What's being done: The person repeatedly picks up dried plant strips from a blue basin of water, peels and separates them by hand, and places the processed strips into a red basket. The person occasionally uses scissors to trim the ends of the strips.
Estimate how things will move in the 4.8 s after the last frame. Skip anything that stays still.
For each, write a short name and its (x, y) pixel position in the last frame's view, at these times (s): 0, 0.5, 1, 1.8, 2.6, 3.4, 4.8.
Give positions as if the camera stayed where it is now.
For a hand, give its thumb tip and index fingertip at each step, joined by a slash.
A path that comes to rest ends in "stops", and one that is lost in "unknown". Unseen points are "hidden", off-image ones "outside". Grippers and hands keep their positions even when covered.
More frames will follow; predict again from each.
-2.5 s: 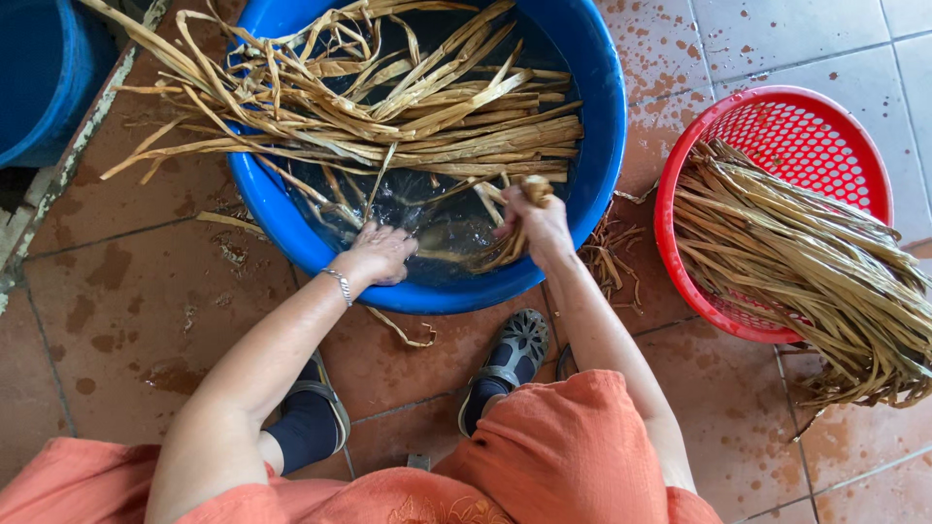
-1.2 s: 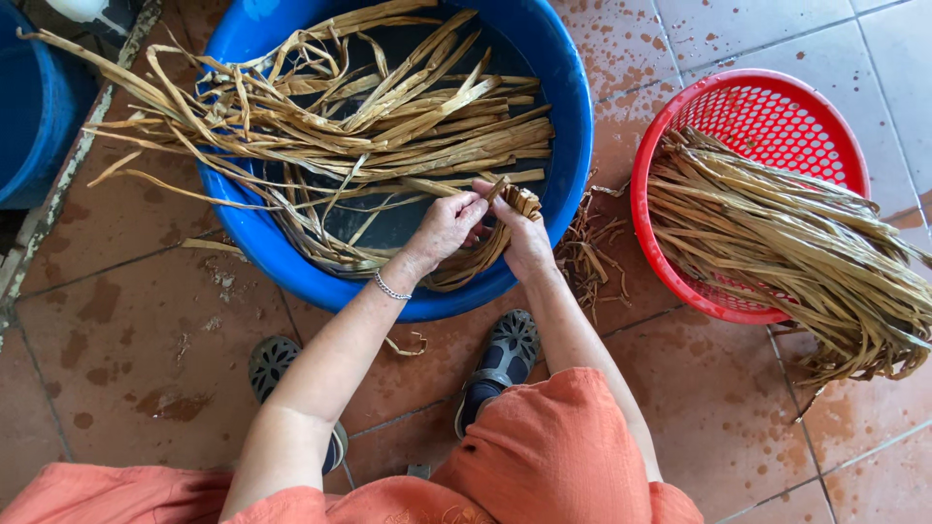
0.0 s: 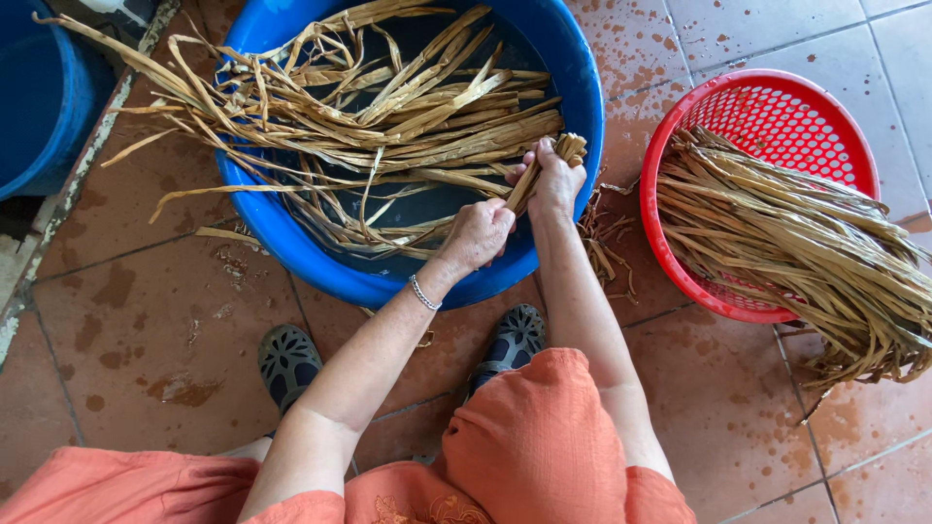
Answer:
bundle of dried plant strips: (444, 229) (486, 196) (526, 172) (579, 161) (464, 276) (447, 258) (431, 250)
left hand: (504, 209)/(509, 228) (516, 223)/(509, 232) (494, 250)/(485, 258) (399, 261)/(394, 266) (439, 262)/(425, 259) (452, 199)/(440, 190) (432, 200)/(430, 196)
right hand: (544, 138)/(541, 143) (615, 108)/(610, 113) (663, 97)/(653, 104) (763, 112)/(755, 116) (574, 216)/(564, 226) (551, 194)/(546, 190) (473, 229)/(475, 223)

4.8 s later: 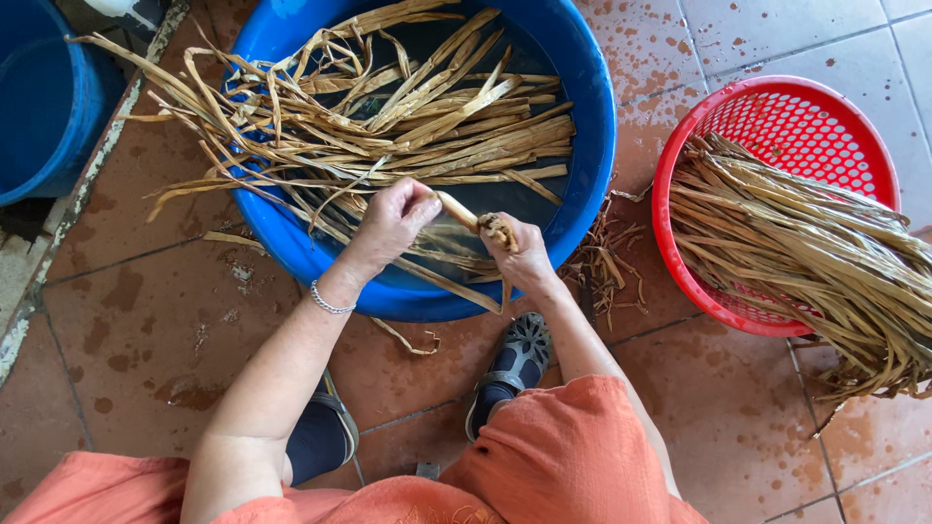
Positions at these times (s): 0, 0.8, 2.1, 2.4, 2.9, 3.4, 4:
bundle of dried plant strips: (437, 256) (433, 262) (444, 270) (450, 263) (429, 256) (462, 226) (550, 190)
left hand: (439, 207)/(437, 203) (458, 229)/(460, 223) (475, 240)/(474, 223) (440, 247)/(439, 234) (531, 206)/(526, 205) (552, 214)/(543, 218) (518, 259)/(508, 261)
right hand: (479, 235)/(482, 229) (488, 238)/(491, 236) (521, 204)/(515, 191) (539, 193)/(538, 191) (547, 178)/(535, 180) (613, 134)/(598, 143) (729, 114)/(710, 114)

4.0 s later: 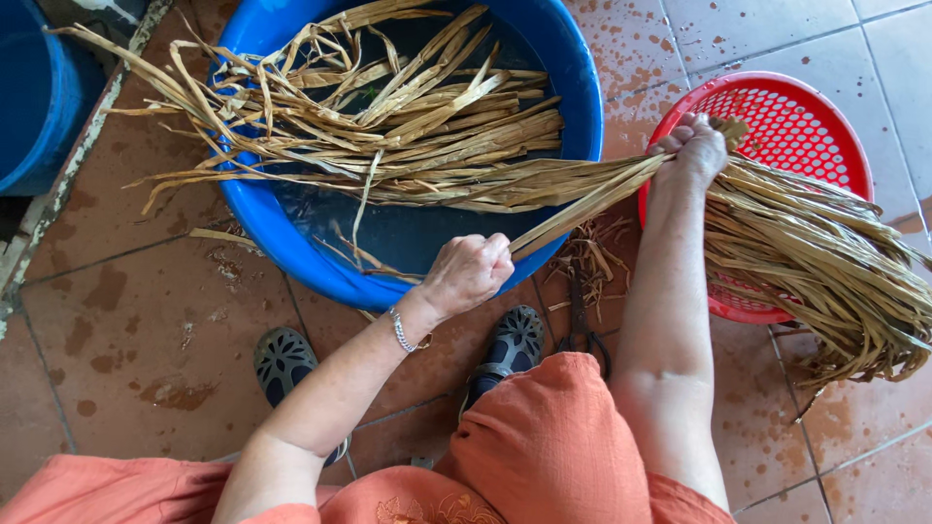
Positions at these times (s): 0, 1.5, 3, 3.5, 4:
bundle of dried plant strips: (539, 185) (430, 232) (349, 54) (457, 211) (452, 224)
left hand: (509, 252)/(499, 255) (380, 257)/(373, 248) outside (432, 245)/(426, 227) (470, 234)/(489, 200)
right hand: (711, 109)/(693, 110) (491, 190)/(489, 174) (477, 148)/(485, 128) (519, 212)/(514, 206) (542, 233)/(558, 200)

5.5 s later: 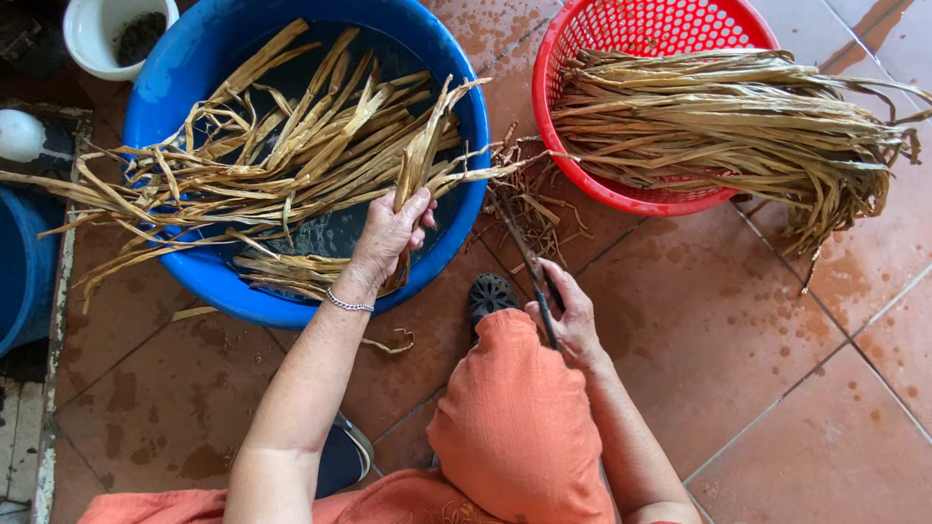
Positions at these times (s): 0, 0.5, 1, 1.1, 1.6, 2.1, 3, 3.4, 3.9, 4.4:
bundle of dried plant strips: (396, 218) (413, 227) (425, 234) (423, 232) (416, 239) (413, 248) (411, 253) (407, 262) (401, 269) (387, 283)
black scissors: (534, 274) (509, 265) (538, 289) (538, 288) (531, 275) (537, 277) (552, 285) (564, 280) (562, 271) (548, 271)
left hand: (426, 192)/(431, 205) (448, 211)/(449, 224) (457, 224)/(454, 227) (457, 229)/(452, 231) (447, 238)/(445, 239) (440, 253)/(444, 236) (442, 246)/(444, 227) (440, 258)/(442, 235) (438, 267)/(441, 240) (450, 285)/(459, 253)
right hand: (529, 306)/(546, 263) (499, 304)/(520, 257) (534, 319)/(538, 288) (542, 316)/(539, 283) (521, 300)/(519, 275) (560, 305)/(526, 271) (539, 309)/(543, 286) (571, 299)/(558, 267) (559, 287)/(549, 276) (565, 283)/(545, 263)

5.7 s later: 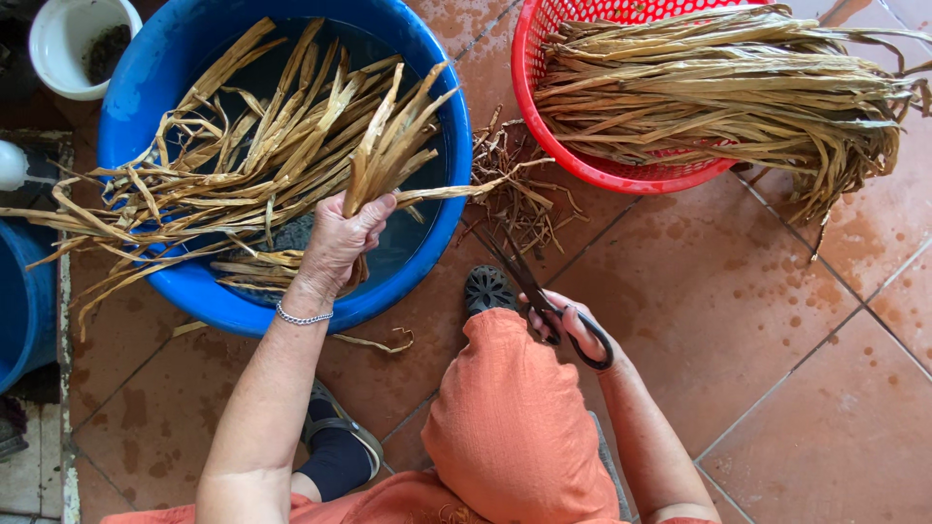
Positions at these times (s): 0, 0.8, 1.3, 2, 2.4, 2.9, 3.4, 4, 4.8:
bundle of dried plant strips: (354, 211) (372, 230) (403, 231) (589, 130) (760, 54) (705, 61) stops
black scissors: (536, 295) (538, 263) (538, 235) (536, 271) stops
left hand: (390, 201)/(392, 205) (345, 180)/(406, 194) (431, 214)/(438, 208) (411, 205)/(384, 155) (401, 220)/(407, 207) (353, 248)/(354, 235) (406, 253)/(406, 245) (372, 137)/(350, 130) (427, 169)/(438, 178)
right hand: (574, 309)/(525, 294) (528, 278)/(541, 264) (531, 275)/(543, 260) (588, 121)/(570, 137) (856, 17)/(835, 26) (860, 41)/(847, 45) (362, 19)/(389, 9) (453, 112)/(459, 124) (419, 156)/(407, 165)

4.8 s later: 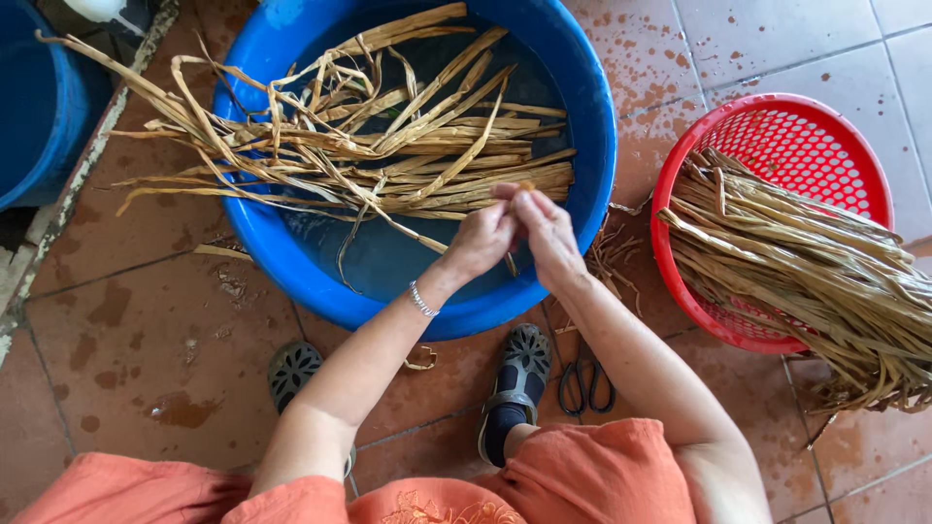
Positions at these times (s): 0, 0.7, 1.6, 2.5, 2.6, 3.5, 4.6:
single dried plant strip: (415, 234) (492, 240) (538, 275) (409, 283) (418, 284) (396, 280) (514, 210)
single dried plant strip: hidden hidden hidden hidden hidden (416, 246) (552, 270)
left hand: (515, 210)/(519, 220) (583, 246)/(570, 247) (482, 297)/(470, 301) (463, 209)/(463, 199) (484, 206)/(484, 175) (547, 186)/(550, 188) (546, 274)/(535, 281)
right hand: (518, 197)/(499, 197) (667, 150)/(665, 154) (797, 190)/(794, 184) (517, 216)/(509, 208) (527, 209)/(516, 206) (561, 178)/(540, 168) (768, 155)/(764, 158)

